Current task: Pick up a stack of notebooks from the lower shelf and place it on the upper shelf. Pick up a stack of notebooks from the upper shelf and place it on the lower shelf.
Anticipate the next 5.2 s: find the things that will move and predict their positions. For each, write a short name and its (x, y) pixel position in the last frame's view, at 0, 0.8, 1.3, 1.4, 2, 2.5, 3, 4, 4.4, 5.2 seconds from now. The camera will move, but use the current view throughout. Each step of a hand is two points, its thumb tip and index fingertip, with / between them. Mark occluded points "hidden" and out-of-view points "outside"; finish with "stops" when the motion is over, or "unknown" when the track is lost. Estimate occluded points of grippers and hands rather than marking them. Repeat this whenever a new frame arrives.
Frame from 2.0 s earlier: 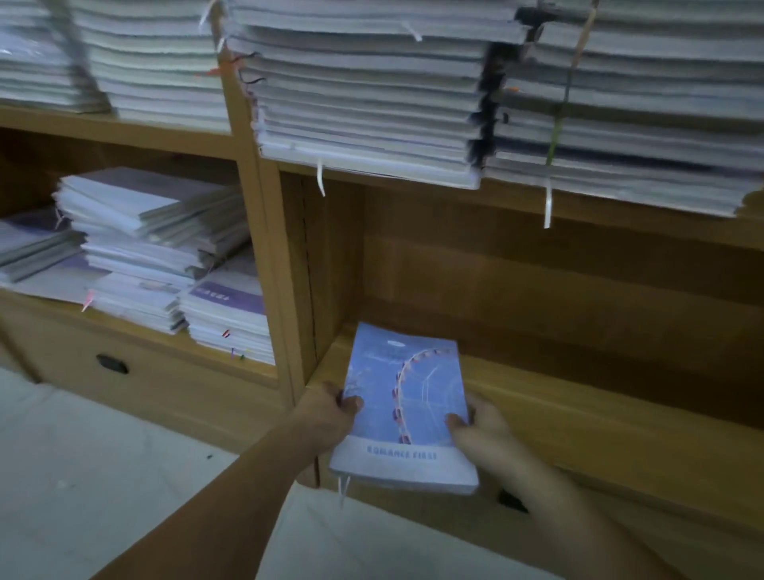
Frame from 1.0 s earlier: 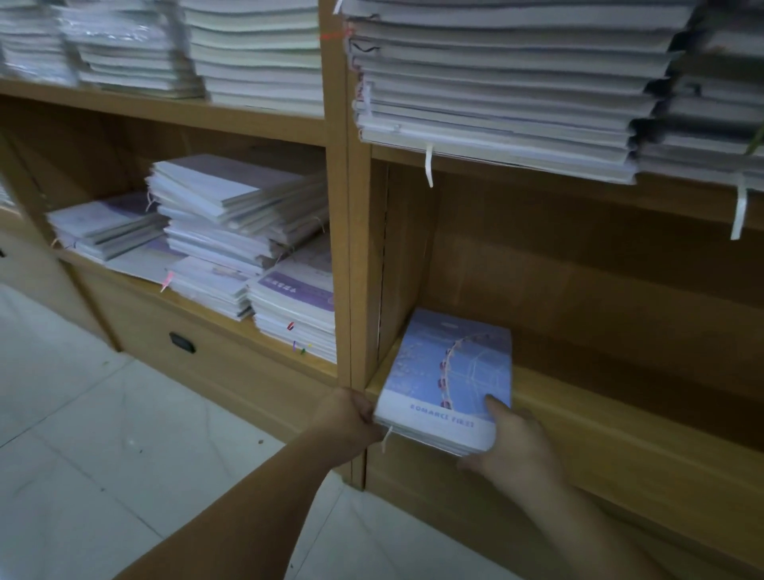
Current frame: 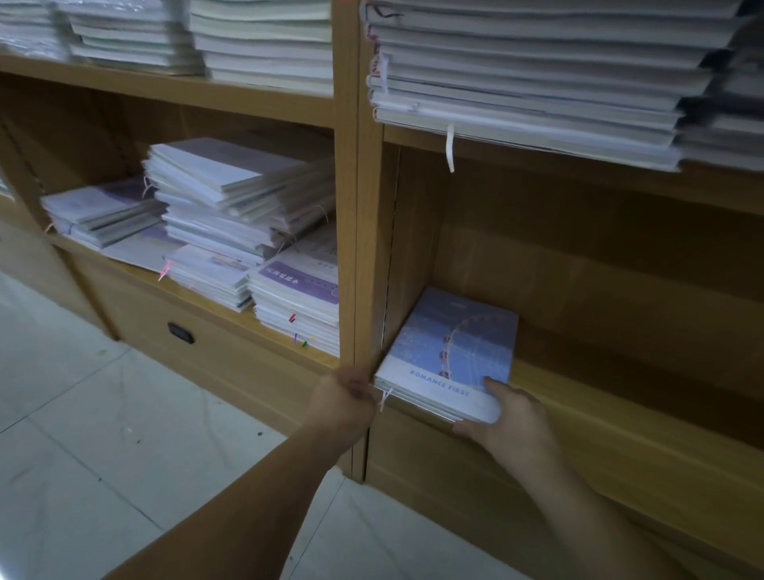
blue Ferris wheel notebook stack: (450, 354) (459, 361) (456, 363) (456, 363) (457, 362) (458, 362) (457, 363) (464, 363) stops
left hand: (364, 396)/(375, 391) (381, 410)/(413, 381) (373, 394)/(379, 400) (375, 395)/(381, 398) (377, 390)/(381, 400) (387, 384)/(386, 387) (378, 391)/(382, 395) (514, 464)/(527, 483) outside outside
right hand: (451, 421)/(486, 374) (466, 429)/(494, 395) (475, 443)/(490, 435) (477, 445)/(492, 438) (482, 442)/(496, 445) (485, 437)/(495, 442) (487, 436)/(494, 437) (638, 512)/(658, 469) unknown

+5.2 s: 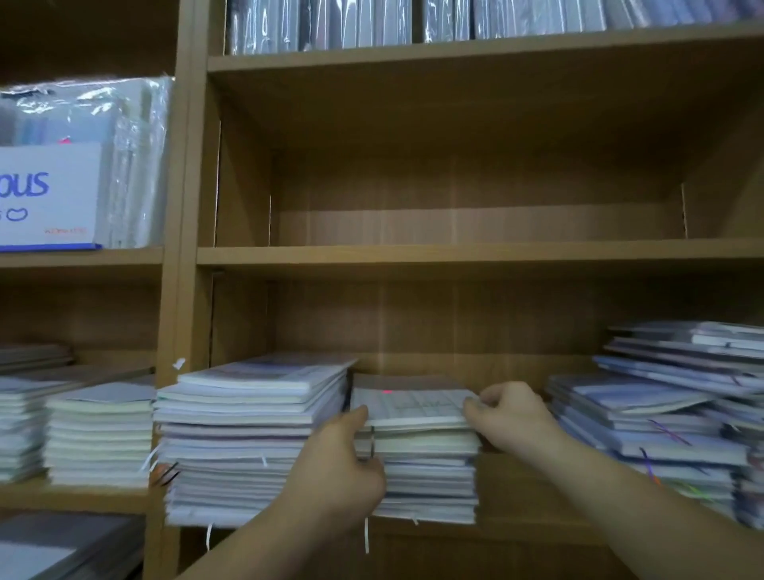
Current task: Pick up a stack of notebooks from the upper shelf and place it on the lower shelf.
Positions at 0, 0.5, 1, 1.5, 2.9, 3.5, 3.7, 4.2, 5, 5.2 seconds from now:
white plaid notebook stack: (414, 407) (433, 423) (445, 430) (459, 451) outside outside outside outside outside outside
left hand: (381, 458)/(365, 405) (396, 430)/(369, 431) (403, 452)/(407, 443) (403, 482)/(405, 464) outside outside outside outside outside outside
right hand: (466, 399)/(472, 419) (495, 417)/(501, 428) (512, 441)/(515, 462) (525, 475)/(513, 462) outside outside outside outside outside outside

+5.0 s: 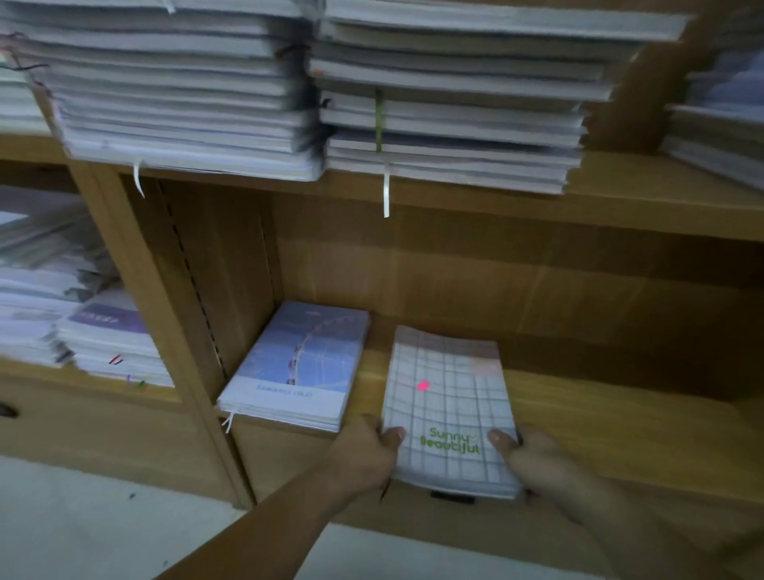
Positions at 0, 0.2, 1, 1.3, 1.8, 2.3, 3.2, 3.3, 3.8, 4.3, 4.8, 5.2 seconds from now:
white plaid notebook stack: (448, 410) (425, 396) (391, 394) (391, 385) (396, 381) (389, 380) (407, 389) (406, 389) (407, 406) hidden hidden hidden
pale green space-print notebook stack: (483, 50) (483, 50) (483, 50) (483, 50) (483, 50) (483, 50) (483, 50) (483, 50) (483, 50) (483, 50) (483, 50) (485, 15)
left hand: (404, 422)/(389, 440) (380, 399)/(379, 421) (363, 443)/(352, 445) (366, 438)/(350, 452) (364, 429)/(347, 445) (367, 428)/(350, 446) (365, 437)/(360, 438) (365, 438)/(360, 438) (361, 444)/(351, 450) (356, 530)/(362, 512) (392, 186)/(402, 149) (359, 57)/outside
right hand: (490, 426)/(492, 444) (477, 410)/(481, 432) (447, 475)/(468, 412) (455, 459)/(469, 409) (453, 443)/(469, 395) (450, 445)/(471, 400) (457, 444)/(473, 406) (458, 444)/(474, 406) (463, 448)/(474, 431) (441, 477)/(464, 436) (523, 136)/(562, 174) outside

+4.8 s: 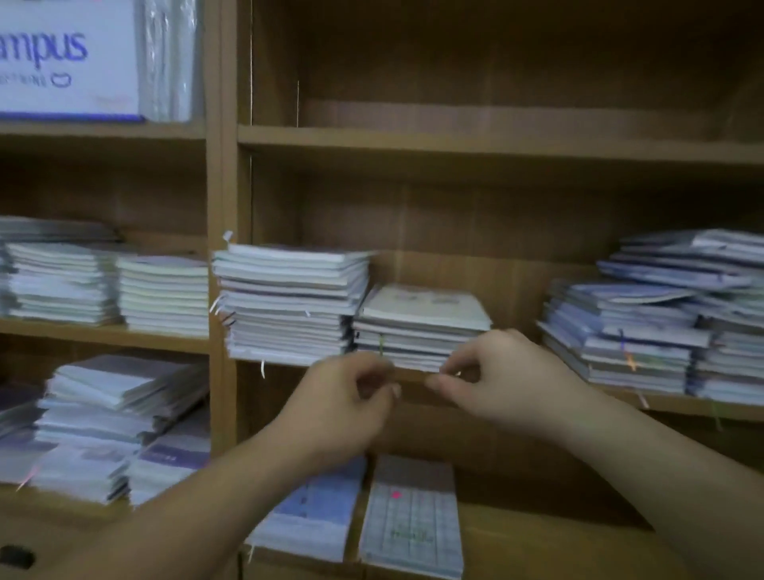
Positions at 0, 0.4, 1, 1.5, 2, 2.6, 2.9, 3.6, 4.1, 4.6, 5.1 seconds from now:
pale green space-print notebook stack: (423, 313) (425, 305) (425, 303) (437, 307) (456, 333) (472, 506) (513, 497) (543, 499) (544, 502) (548, 506) (548, 491)
left hand: (392, 385)/(394, 371) (378, 328)/(368, 304) (387, 337)/(370, 302) (388, 288)/(395, 305) (423, 326)/(417, 334) (432, 512)/(416, 479) (466, 503)/(455, 491) (502, 504)/(493, 482) (493, 518)/(484, 481) (490, 538)/(474, 495) (499, 531)/(490, 495)
right hand: (425, 375)/(444, 379) (434, 297)/(467, 287) (453, 287)/(474, 289) (471, 300)/(489, 294) (493, 337)/(507, 333) (515, 542)/(521, 480) (557, 531)/(564, 492) (576, 528)/(589, 484) (575, 546)/(583, 508) (574, 560)/(579, 518) (585, 554)/(582, 509)

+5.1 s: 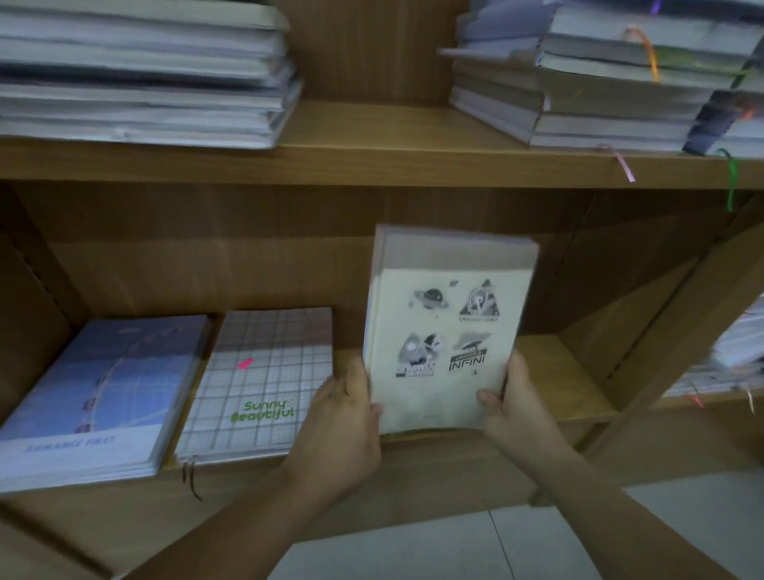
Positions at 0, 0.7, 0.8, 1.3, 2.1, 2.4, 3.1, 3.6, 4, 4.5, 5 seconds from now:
pale green space-print notebook stack: (444, 331) (426, 389) (423, 382) (408, 385) (397, 378) (403, 379) (407, 377) (409, 377) (412, 377) (413, 389) (274, 566)
left hand: (377, 401)/(367, 357) (378, 402)/(379, 417) (371, 403)/(375, 417) (379, 451)/(373, 435) (373, 468)/(383, 438) (375, 461)/(380, 435) (384, 461)/(378, 414) (388, 465)/(370, 411) (383, 459)/(377, 436) (379, 463)/(376, 455) (291, 498)/(312, 469)
right hand: (482, 397)/(484, 349) (483, 399)/(464, 387) (478, 390)/(461, 378) (441, 459)/(461, 384) (438, 438)/(459, 372) (442, 432)/(463, 378) (449, 427)/(466, 380) (459, 421)/(470, 383) (456, 428)/(468, 384) (454, 440)/(468, 389) (347, 465)/(371, 409)

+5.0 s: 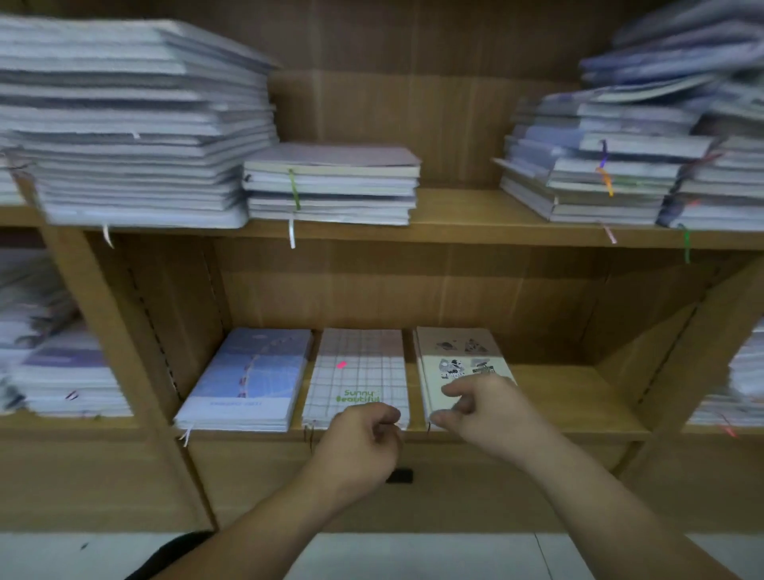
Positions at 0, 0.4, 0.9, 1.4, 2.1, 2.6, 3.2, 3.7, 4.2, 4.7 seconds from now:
pale green space-print notebook stack: (461, 365) (461, 365) (461, 365) (458, 341) (459, 354) (463, 360) (468, 366) (426, 316) stops
pink-covered notebook stack: (333, 175) (333, 175) (333, 175) (333, 175) (333, 175) (333, 175) (333, 175) (333, 175) (333, 175) (358, 169)
left hand: (393, 427)/(403, 416) (352, 392)/(354, 372) (425, 404)/(429, 409) (439, 407)/(428, 409) (435, 410)/(423, 416) (439, 415)/(436, 413) (441, 421)/(429, 426) (339, 357)/(330, 324) (270, 206)/(240, 157) (278, 187)/(270, 164)
right hand: (429, 410)/(442, 383) (382, 376)/(397, 365) (466, 410)/(487, 376) (482, 422)/(498, 387) (485, 422)/(497, 389) (495, 423)/(506, 391) (498, 425)/(509, 384) (377, 347)/(388, 342) (374, 134)/(409, 132) (394, 130)/(421, 140)

